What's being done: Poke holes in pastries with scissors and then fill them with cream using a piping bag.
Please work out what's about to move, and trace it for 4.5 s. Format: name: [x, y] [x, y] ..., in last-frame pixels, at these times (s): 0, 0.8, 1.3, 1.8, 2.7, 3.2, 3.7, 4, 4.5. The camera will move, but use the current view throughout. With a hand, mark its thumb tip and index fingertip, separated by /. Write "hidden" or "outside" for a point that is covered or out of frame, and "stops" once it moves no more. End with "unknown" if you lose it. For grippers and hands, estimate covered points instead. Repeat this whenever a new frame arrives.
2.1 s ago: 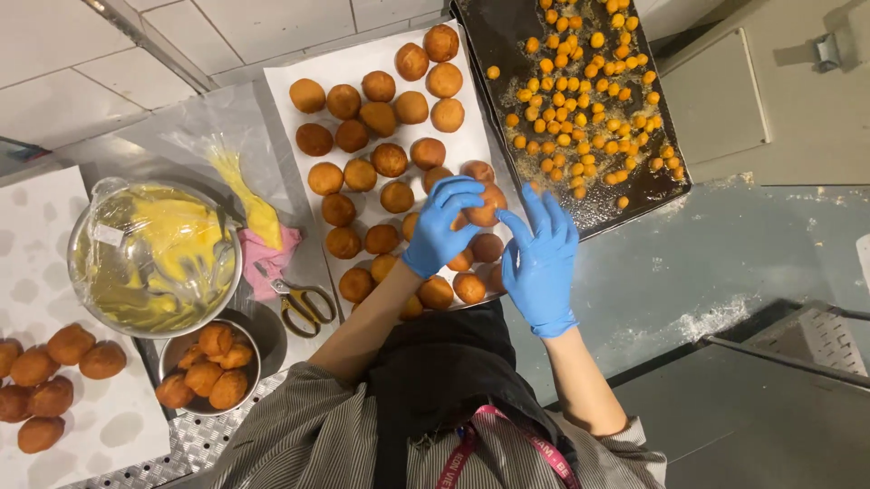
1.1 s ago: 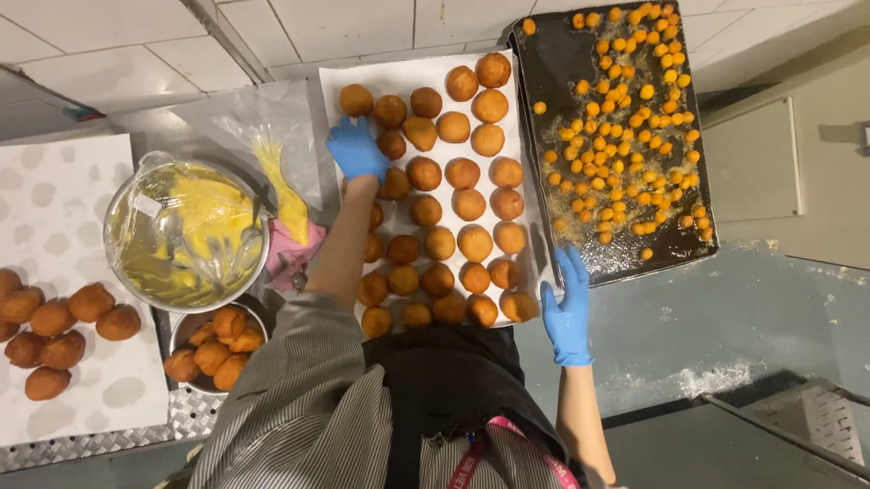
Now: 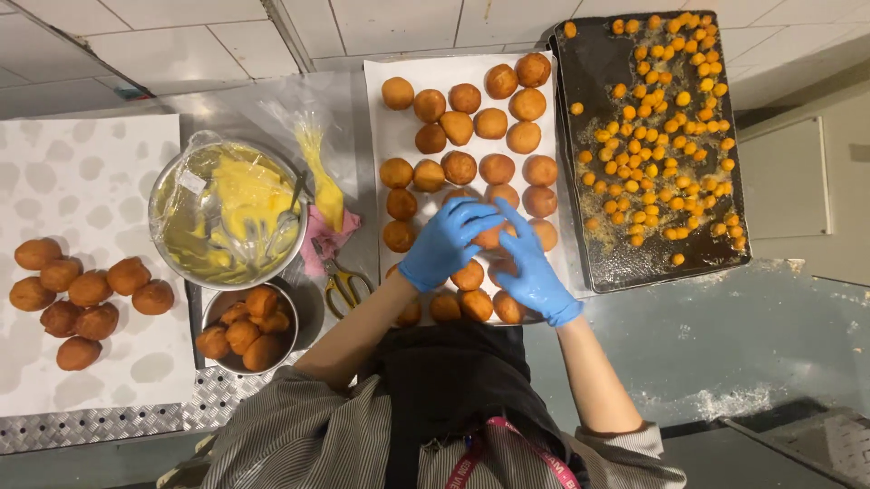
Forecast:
dark brown round pastry: [488, 231] [390, 131] stops
brown round pastry: [430, 137] [457, 152] [464, 229] [429, 140] [421, 143] stops
pear-shaped golden pastry: [457, 126] [457, 126] [457, 126] [457, 126] [485, 205] [517, 216] [478, 157] [459, 130] [459, 130]
golden round pastry: [489, 122] [489, 122] [489, 122] [489, 122] [489, 122] [489, 122] [494, 127] [518, 146] [521, 218]
left hand: [479, 238]/[500, 217] [469, 170]/[455, 133] [473, 238]/[470, 213] [429, 137]/[434, 121] [492, 224]/[491, 182] [505, 224]/[522, 193] [495, 134]/[501, 103] [522, 162]/[529, 124] [530, 231]/[530, 200]
right hand: [503, 267]/[487, 223] [530, 256]/[535, 216] [487, 267]/[470, 232] [537, 236]/[541, 198] [518, 242]/[505, 207] [512, 252]/[522, 200] [574, 258]/[585, 224] [576, 235]/[588, 198] [556, 253]/[545, 220]

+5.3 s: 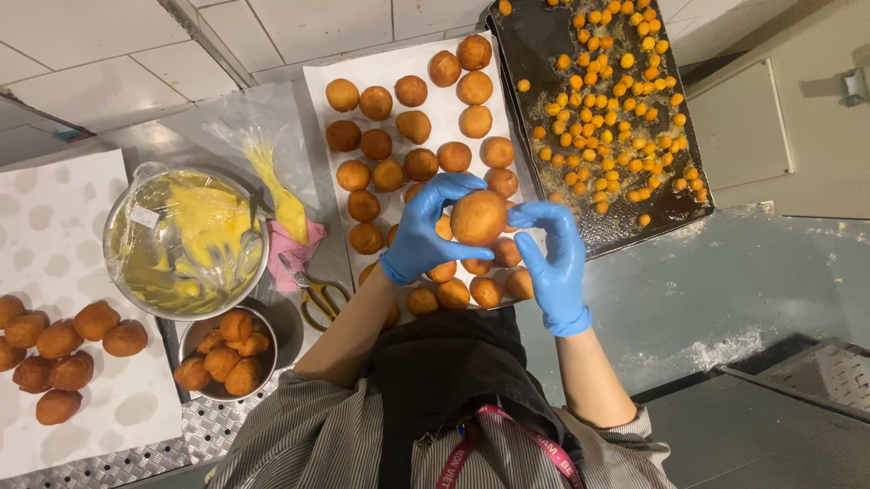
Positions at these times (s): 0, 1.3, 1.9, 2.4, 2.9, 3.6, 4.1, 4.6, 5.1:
golden round pastry: [477, 217] [454, 114] stops
golden round pastry: [474, 121] [474, 121] [498, 125] [507, 215] [502, 115] [492, 115] stops
golden oval pastry: [474, 87] [474, 87] [474, 87] [474, 87] [474, 87] [514, 146] [528, 182] [481, 90] [481, 90]
reddish-brown round pastry: [473, 53] [473, 53] [473, 53] [473, 53] [473, 53] [473, 53] [473, 53] [476, 49] [527, 112]
left hand: [489, 255]/[480, 200] [471, 127]/[451, 102] [505, 146]/[491, 109] [502, 229]/[509, 208] [503, 114]/[504, 101] [513, 161]/[515, 125] [516, 188]/[536, 173] [485, 63]/[482, 35] [538, 127]/[532, 90]
right hand: [518, 233]/[524, 206] [528, 232]/[540, 173] [553, 213]/[565, 165] [523, 248]/[508, 216] [540, 229]/[542, 190] [545, 187]/[546, 144] [545, 210]/[539, 176] [582, 208]/[596, 168] [579, 177]/[589, 131]

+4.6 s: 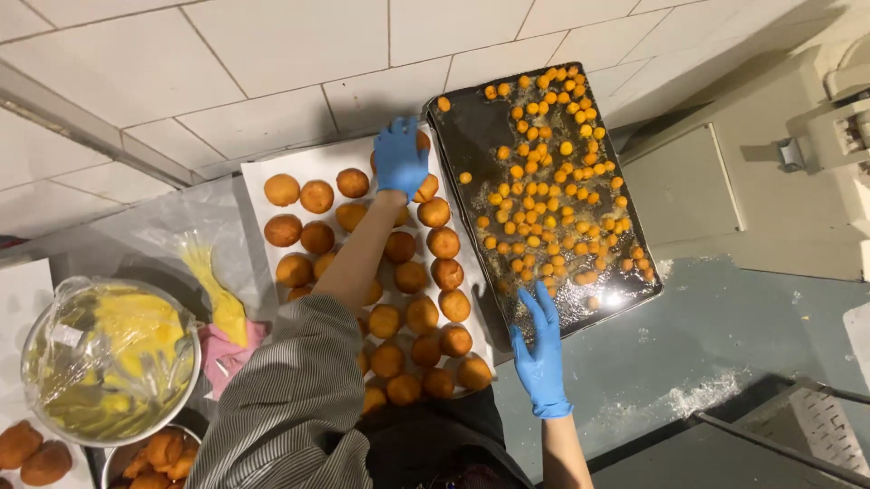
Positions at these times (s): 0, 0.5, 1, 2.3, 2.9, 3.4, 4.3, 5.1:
reddish-brown round pastry: [417, 143] [456, 228] [431, 294] [417, 148] stops
brown round pastry: [378, 162] [378, 162] [378, 162] [410, 238] [397, 295] [385, 161] stops
dark brown round pastry: [352, 182] [352, 182] [352, 182] [352, 182] [352, 182] [360, 222] [380, 319] [359, 172]
left hand: [425, 159]/[420, 134] [464, 247]/[452, 219] [440, 326]/[425, 287] [418, 261]/[396, 220] [388, 316]/[388, 294] [362, 159]/[359, 154] [368, 362]/[357, 330] [312, 202]/[317, 168]
right hand: [513, 327]/[522, 290] [501, 309]/[505, 269] [459, 328]/[449, 304] [456, 310]/[451, 273] [417, 336]/[399, 308] [455, 343]/[468, 301] [387, 376]/[358, 356] [448, 342]/[456, 303]

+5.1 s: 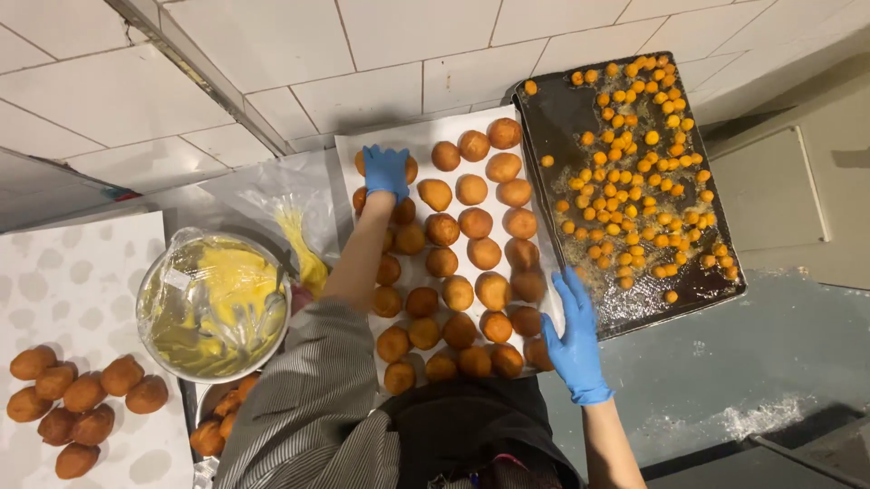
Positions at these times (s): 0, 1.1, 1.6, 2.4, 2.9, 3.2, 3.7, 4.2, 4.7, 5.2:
golden-brown round pastry: [405, 168] [460, 264] [405, 154] stops
light golden round pastry: [363, 162] [363, 162] [383, 199] [434, 294] [376, 157] stops
piping bag of yellow cream: [303, 254] [303, 254] [303, 254] [303, 254] [303, 254] [303, 254] [303, 254] [303, 254] [309, 252] [351, 223]
left hand: [398, 181]/[405, 149] [446, 271]/[463, 249] [383, 162]/[367, 123] [447, 318]/[430, 280] [382, 165]/[371, 144] [381, 196]/[365, 170] [334, 372]/[316, 362] [324, 352]/[302, 332] [331, 352]/[303, 333] [331, 350]/[302, 329]
right hand: [545, 316]/[558, 277] [489, 328]/[477, 283] [523, 308]/[532, 266] [469, 331]/[439, 307] [481, 288]/[474, 251] [480, 306]/[501, 254] [401, 363]/[382, 331] [332, 324]/[320, 312] [284, 239]/[304, 224] [353, 198]/[349, 203]

